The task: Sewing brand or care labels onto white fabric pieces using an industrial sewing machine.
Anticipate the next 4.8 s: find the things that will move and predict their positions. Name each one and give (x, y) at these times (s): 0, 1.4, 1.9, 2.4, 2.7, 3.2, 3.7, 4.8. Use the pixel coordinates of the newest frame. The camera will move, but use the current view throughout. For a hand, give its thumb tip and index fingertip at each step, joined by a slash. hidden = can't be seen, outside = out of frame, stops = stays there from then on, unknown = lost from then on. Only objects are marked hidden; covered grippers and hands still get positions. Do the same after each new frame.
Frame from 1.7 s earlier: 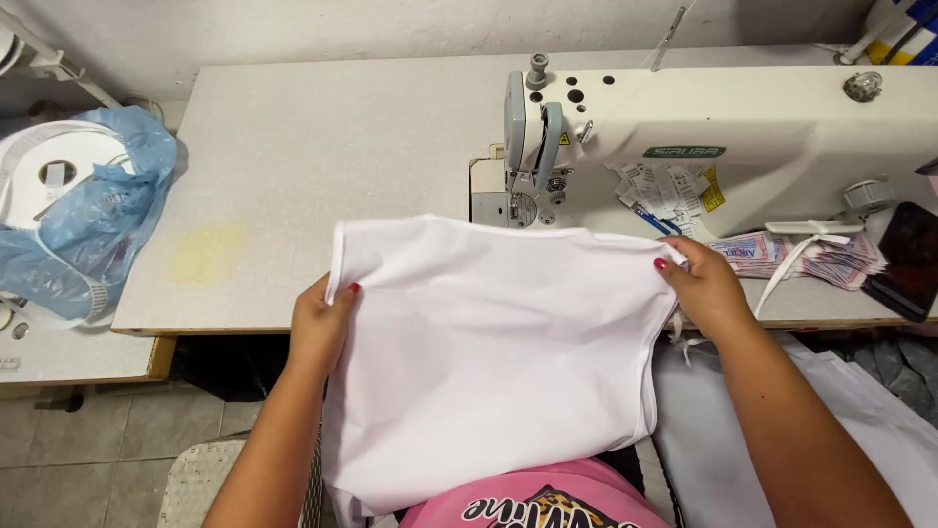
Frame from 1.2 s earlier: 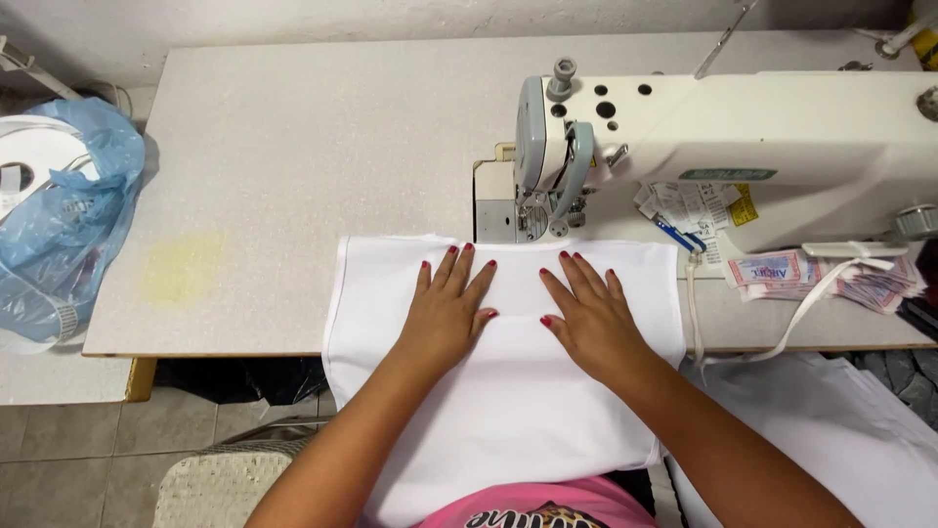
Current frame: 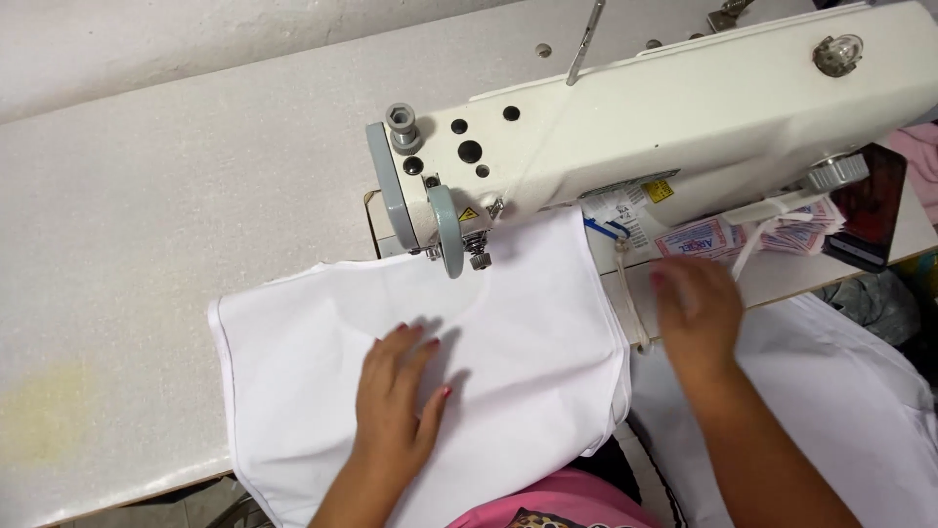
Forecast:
red and blue brand label: hidden (383, 384) (383, 384) (398, 375) (483, 421) (479, 436) (464, 397) (479, 421)
bunch of brand labels: (693, 239) (484, 353) (471, 365) (553, 360) (516, 406) (674, 241) (659, 256) (659, 256)
left hand: (445, 387)/(433, 343) (472, 369)/(482, 364) (474, 375)/(485, 386) (379, 386)/(368, 377) (487, 423)/(480, 416) (469, 404)/(476, 410) (450, 401)/(436, 410) (460, 428)/(464, 415)
right hand: (662, 276)/(655, 267) (518, 378)/(475, 340) (479, 364)/(456, 363) (567, 362)/(547, 360) (515, 413)/(505, 416) (683, 231)/(675, 229) (667, 325)/(673, 319) (486, 420)/(480, 404)

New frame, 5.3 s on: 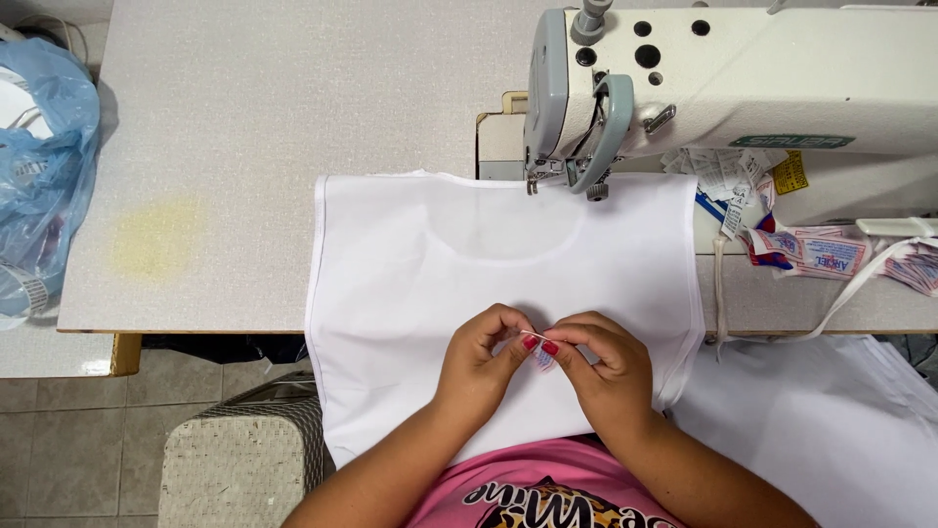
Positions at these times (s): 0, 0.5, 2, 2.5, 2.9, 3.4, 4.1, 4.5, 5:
red and blue brand label: (541, 351) (498, 229) (501, 211) (501, 209) (497, 196) (505, 199) stops
small white care label: hidden hidden hidden hidden hidden hidden hidden (837, 243) (570, 345)
left hand: (535, 335)/(532, 340) (514, 221)/(511, 217) (499, 253)/(485, 210) (522, 270)/(515, 216) (521, 258)/(514, 204) (521, 258)/(516, 202) (589, 392)/(597, 375) (568, 388)/(580, 381) (562, 346)/(571, 348)
right hand: (547, 342)/(544, 336) (566, 237)/(551, 228) (542, 248)/(517, 225) (545, 249)/(522, 226) (545, 237)/(524, 215) (541, 227)/(525, 208) (779, 175)/(777, 193) (828, 216)/(839, 247) (587, 358)/(587, 344)

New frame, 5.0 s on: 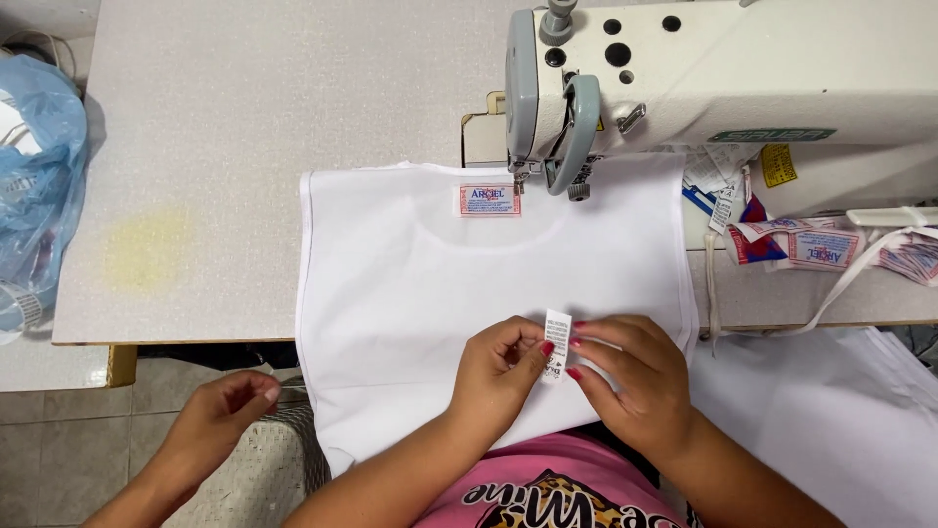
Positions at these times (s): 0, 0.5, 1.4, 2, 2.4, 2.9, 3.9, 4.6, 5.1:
small white care label: (555, 345) (592, 320) (555, 324) (551, 275) (536, 202) stops
left hand: (549, 345)/(557, 347) (445, 354)/(456, 359) (543, 320)/(546, 323) (518, 272)/(522, 258) (507, 234)/(511, 200) (503, 236)/(511, 205) stops
right hand: (573, 357)/(571, 343) (598, 322)/(588, 320) (562, 321)/(545, 312) (566, 272)/(567, 250) (547, 195)/(557, 180) (528, 194)/(534, 180) (848, 230)/(920, 194) (826, 239)/(892, 197) (822, 252)/(902, 205)

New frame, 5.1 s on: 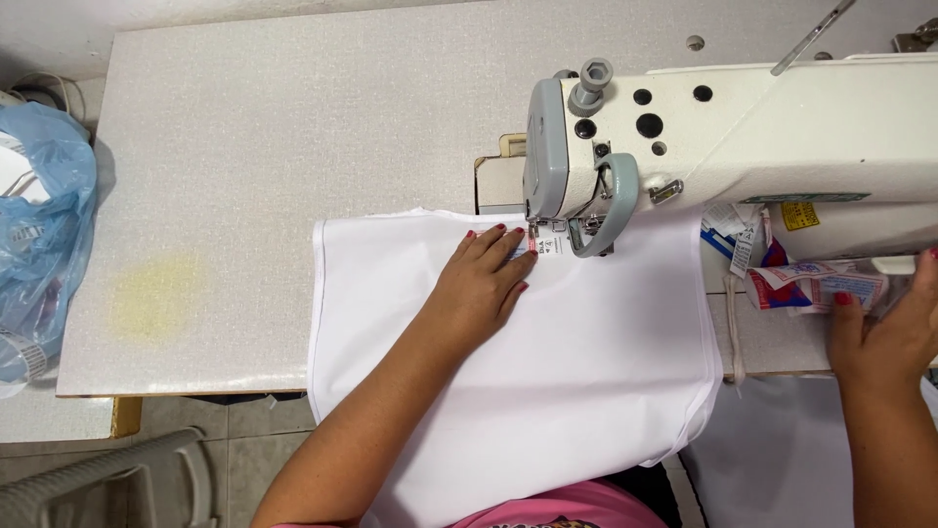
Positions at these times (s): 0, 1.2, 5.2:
white fabric garment: (511, 352) (510, 341) (553, 362)
small white care label: (550, 245) (548, 228) (598, 268)
left hand: (523, 282)/(531, 256) (518, 263)/(526, 235) (568, 308)/(582, 270)

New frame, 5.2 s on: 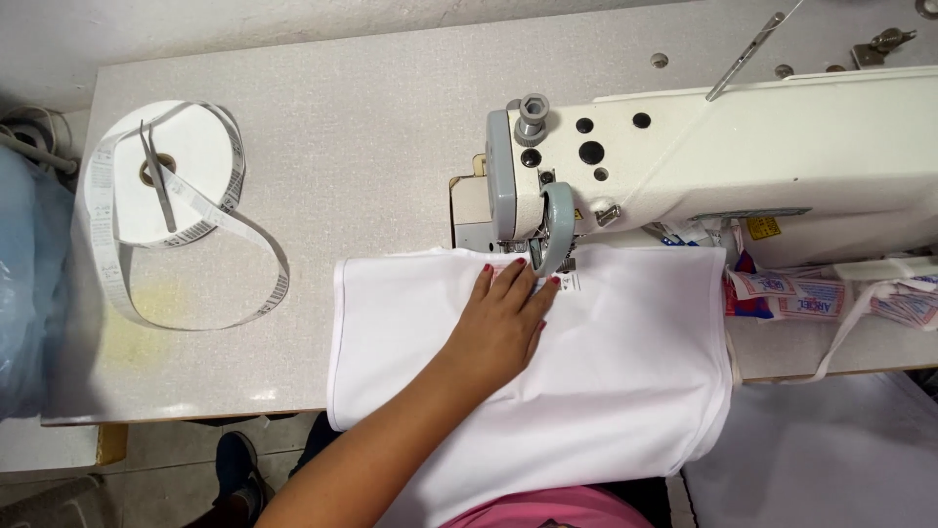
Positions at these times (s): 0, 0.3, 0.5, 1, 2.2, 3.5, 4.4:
left hand: (539, 322)/(552, 284) (501, 280)/(513, 266) (482, 271)/(494, 266) (486, 277)/(497, 272) (492, 266)/(496, 272) (487, 277)/(491, 273) (480, 311)/(492, 282)

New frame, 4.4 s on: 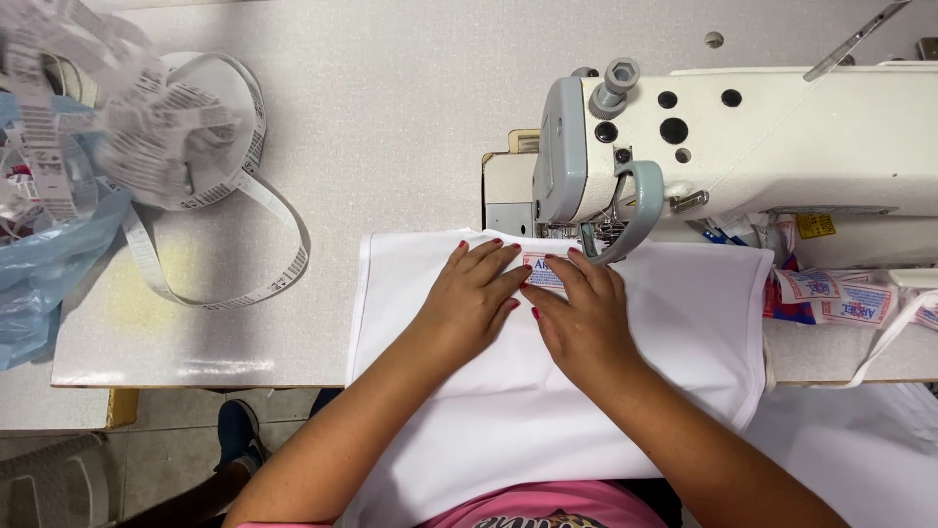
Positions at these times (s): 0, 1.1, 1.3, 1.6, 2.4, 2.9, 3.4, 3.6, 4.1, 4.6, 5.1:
white fabric garment: (557, 364) (557, 364) (557, 364) (557, 364) (557, 364) (557, 364) (563, 357) (576, 349) stops
red and blue brand label: (550, 270) (554, 275) (553, 275) (553, 273) (550, 267) (556, 267) (553, 260) (563, 252) (567, 244) stops
left hand: (514, 300)/(528, 270) (528, 263)/(530, 263) (529, 263)/(529, 262) (532, 260)/(531, 259) (529, 248)/(531, 257) (516, 264)/(526, 263) (518, 281)/(532, 257) (530, 271)/(543, 248) stops
right hand: (544, 308)/(529, 290) (536, 282)/(544, 274) (537, 282)/(549, 274) (545, 282)/(550, 274) (535, 284)/(534, 279) (538, 302)/(525, 281) (534, 324)/(532, 279) (547, 311)/(544, 267) (551, 302)/(543, 253) stops

